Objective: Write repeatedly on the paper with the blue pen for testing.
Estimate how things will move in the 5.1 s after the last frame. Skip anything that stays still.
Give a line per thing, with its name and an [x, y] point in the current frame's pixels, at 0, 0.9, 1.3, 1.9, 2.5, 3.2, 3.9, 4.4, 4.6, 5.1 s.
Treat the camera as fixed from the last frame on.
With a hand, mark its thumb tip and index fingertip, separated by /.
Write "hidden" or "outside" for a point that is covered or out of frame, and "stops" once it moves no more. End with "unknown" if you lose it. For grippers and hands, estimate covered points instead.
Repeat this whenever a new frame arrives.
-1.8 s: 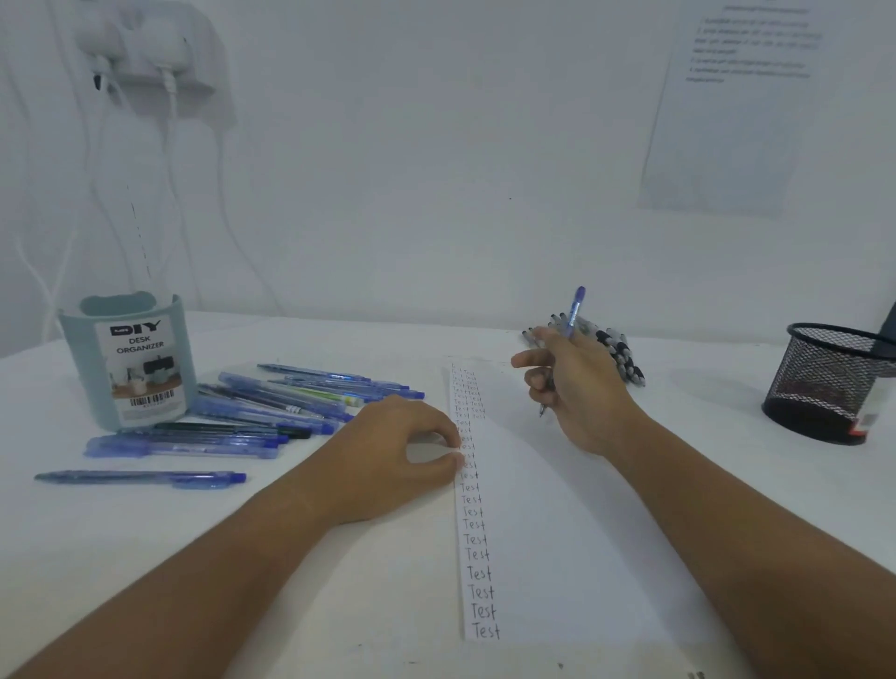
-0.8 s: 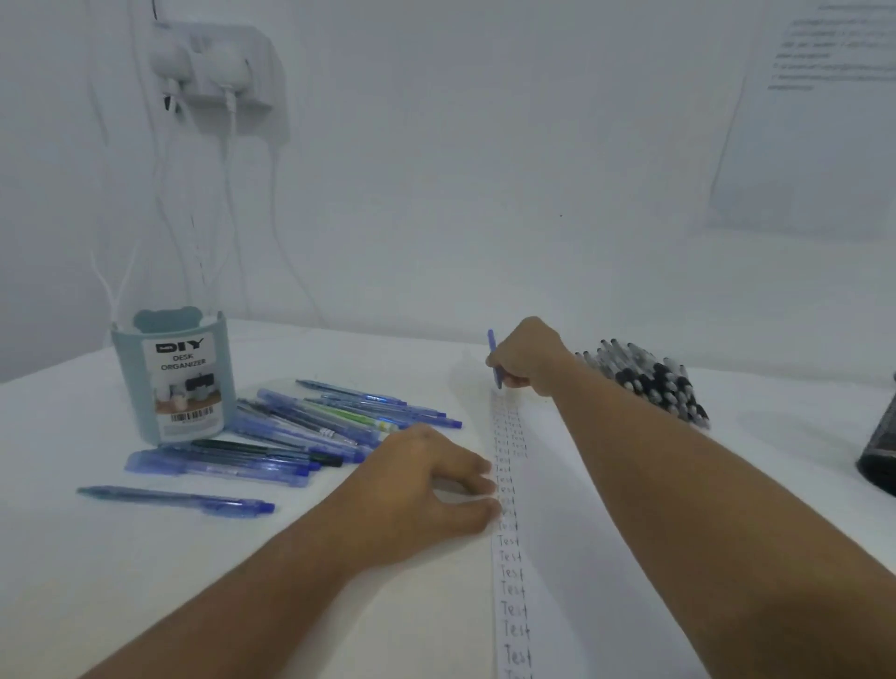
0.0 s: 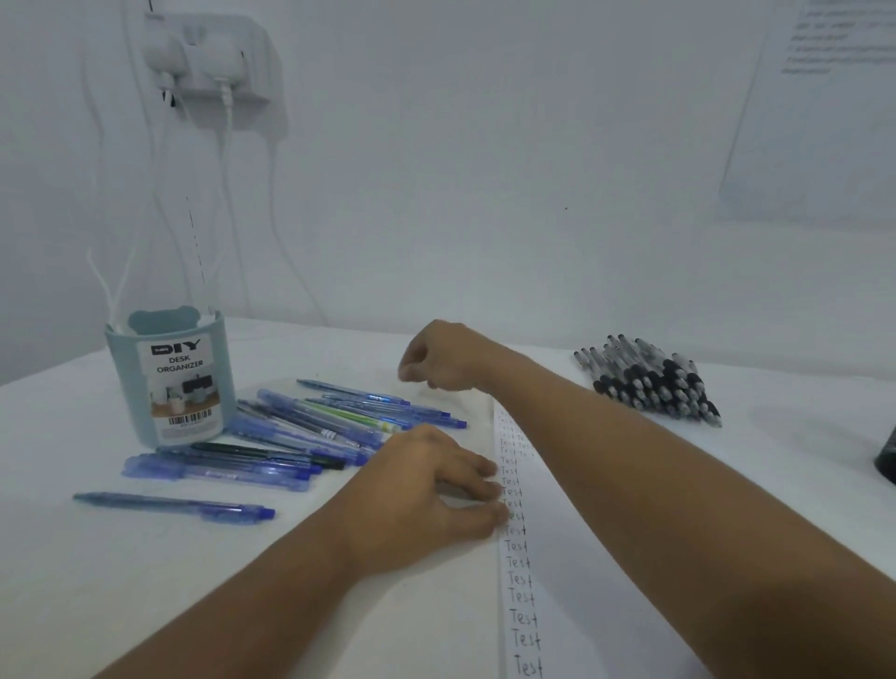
blue ballpoint pen: [354, 392] [574, 347] [612, 392] [589, 398] [581, 402] [582, 403] [596, 403] [591, 405] [594, 400] [628, 395]
right hand: [401, 368]/[402, 369] [592, 311]/[584, 315] [609, 349]/[599, 336] [549, 412]/[567, 392] [536, 436]/[553, 416] [541, 442]/[555, 419] [549, 441]/[565, 413] [546, 442]/[562, 416] [550, 435]/[565, 413] [606, 355]/[595, 364]

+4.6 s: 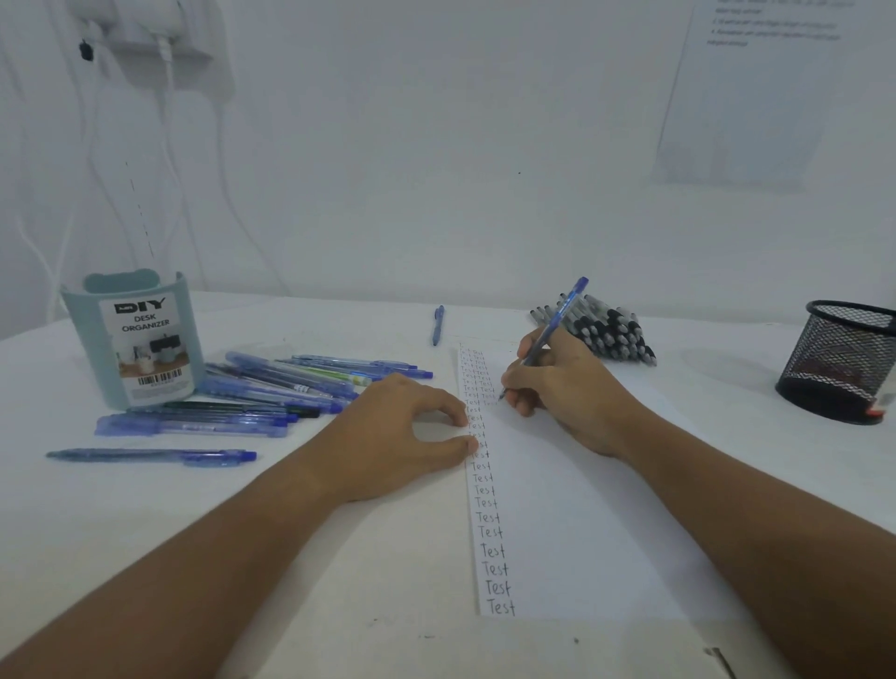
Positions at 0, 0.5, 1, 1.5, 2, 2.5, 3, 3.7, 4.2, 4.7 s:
blue ballpoint pen: [545, 337] [571, 333] [571, 326] [491, 303] [451, 326] [443, 329] stops
blue ballpoint pen: [356, 363] [356, 363] [356, 363] [356, 363] [356, 363] [356, 363] [356, 363] [529, 315] [559, 323] [563, 335]
left hand: [483, 441]/[475, 419] [481, 440]/[475, 423] [479, 440]/[475, 422] [474, 421]/[479, 413] [472, 401]/[475, 404] [488, 429]/[482, 409] stops
right hand: [509, 378]/[521, 357] [557, 303]/[547, 312] [555, 302]/[542, 315] [489, 317]/[492, 313] [454, 323]/[464, 322] [441, 324]/[449, 324] [395, 367]/[397, 367] [541, 255]/[525, 258] [551, 300]/[556, 273] [523, 348]/[550, 329]

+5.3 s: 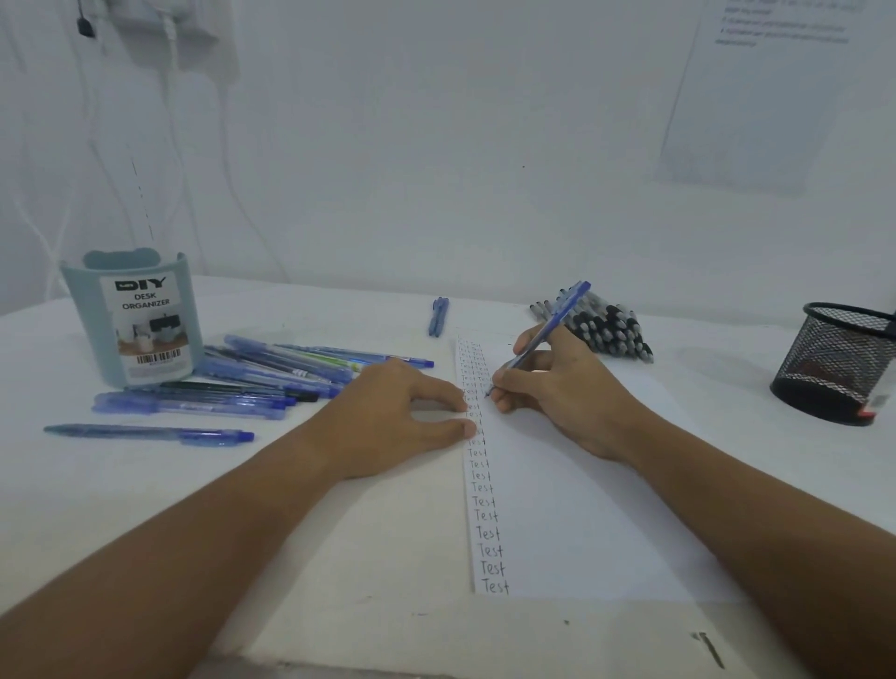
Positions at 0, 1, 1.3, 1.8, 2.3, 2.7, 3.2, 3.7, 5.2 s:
blue ballpoint pen: [539, 339] [540, 337] [543, 335] [547, 336] [543, 335] [570, 329] [581, 338] [538, 302] [443, 313]
left hand: [482, 422]/[479, 396] [483, 419]/[482, 393] [483, 420]/[480, 394] [481, 420]/[481, 393] [482, 424]/[481, 396] [480, 422]/[479, 400] [480, 421]/[479, 399] [477, 415]/[479, 395] [474, 405]/[479, 388]
right hand: [500, 376]/[518, 351] [501, 377]/[517, 354] [505, 378]/[520, 352] [507, 378]/[525, 351] [505, 380]/[520, 355] [558, 310]/[544, 333] [573, 298]/[553, 313] [526, 304]/[523, 302] [423, 354]/[418, 355]

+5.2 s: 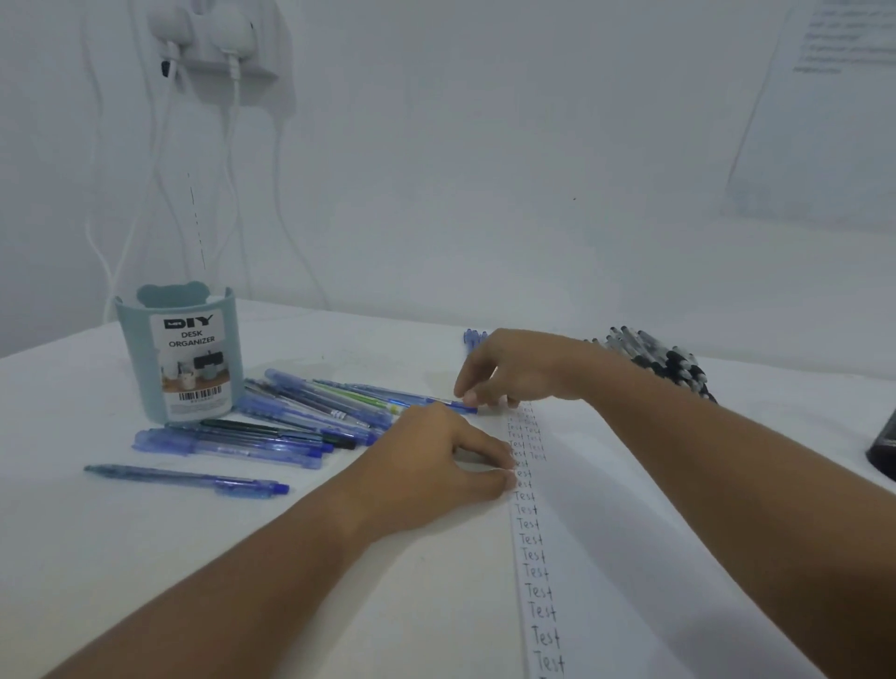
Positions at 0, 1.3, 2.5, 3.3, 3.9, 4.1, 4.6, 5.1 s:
blue ballpoint pen: [414, 399] [663, 396] [622, 399] [603, 406] [612, 405] [605, 404] [608, 406] [614, 403]
right hand: [465, 398]/[459, 397] [656, 348]/[668, 328] [562, 423]/[595, 392] [550, 438]/[570, 414] [556, 437]/[576, 411] stops

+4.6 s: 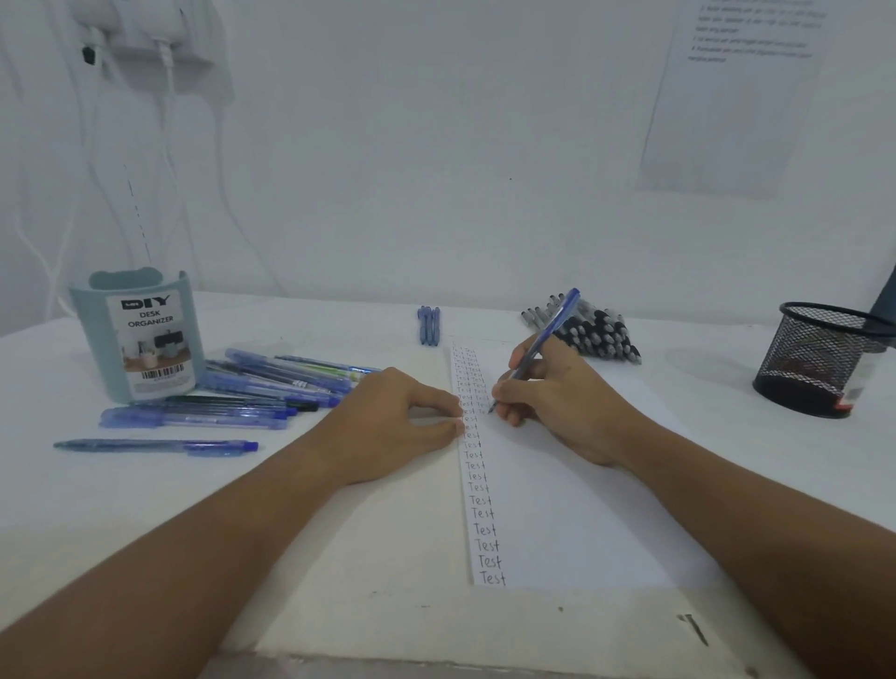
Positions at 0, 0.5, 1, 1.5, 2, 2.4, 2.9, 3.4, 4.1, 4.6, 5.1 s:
blue ballpoint pen: [535, 350] [541, 347] [550, 343] [584, 345] [585, 334] [525, 303] [454, 322] [436, 328] stops
blue ballpoint pen: [333, 365] [333, 365] [333, 365] [333, 365] [333, 365] [333, 365] [333, 365] [333, 365] [333, 365] [389, 328] [542, 332]
right hand: [498, 391]/[513, 366] [503, 388]/[516, 366] [509, 362]/[526, 353] [577, 304]/[557, 323] [584, 301]/[556, 318] [514, 308]/[515, 309] [451, 319]/[460, 317] [426, 324]/[437, 321] [386, 364]/[377, 370] [429, 305]/[425, 310] [530, 278]/[518, 273]

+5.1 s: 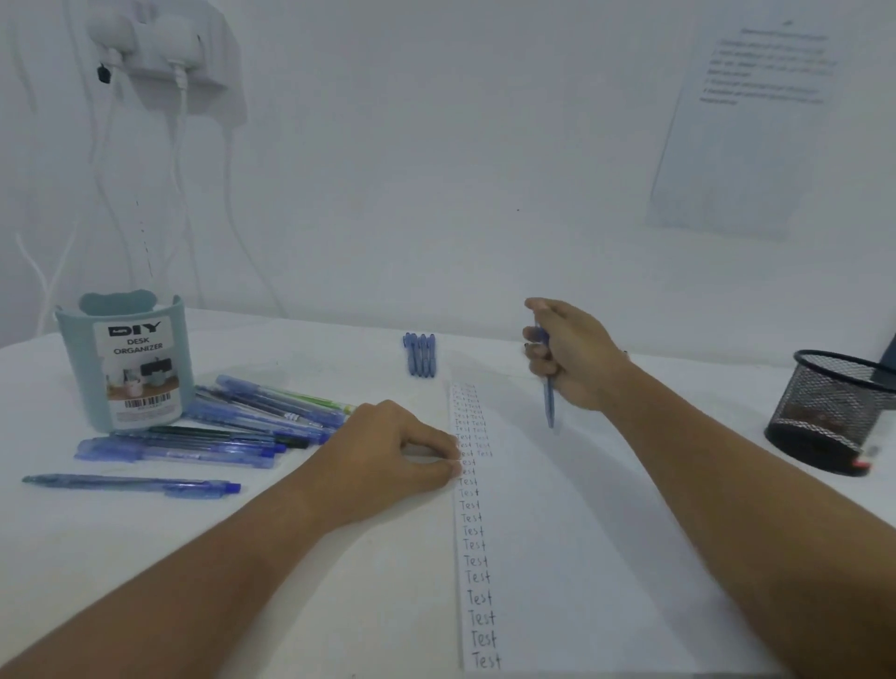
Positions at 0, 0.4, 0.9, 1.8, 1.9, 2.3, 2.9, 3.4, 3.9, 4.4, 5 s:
blue ballpoint pen: [546, 371] [564, 383] [548, 381] [536, 399] [536, 399] [535, 401] [535, 400] [539, 399] [542, 397] [553, 394] [577, 407]
right hand: [535, 314]/[522, 307] [549, 347]/[542, 324] [542, 339]/[533, 364] [495, 440]/[515, 408] [495, 439]/[514, 409] [493, 440]/[514, 415] [496, 442]/[515, 415] [500, 444]/[517, 414] [501, 441]/[519, 413] [510, 428]/[530, 402] [555, 366]/[546, 370]

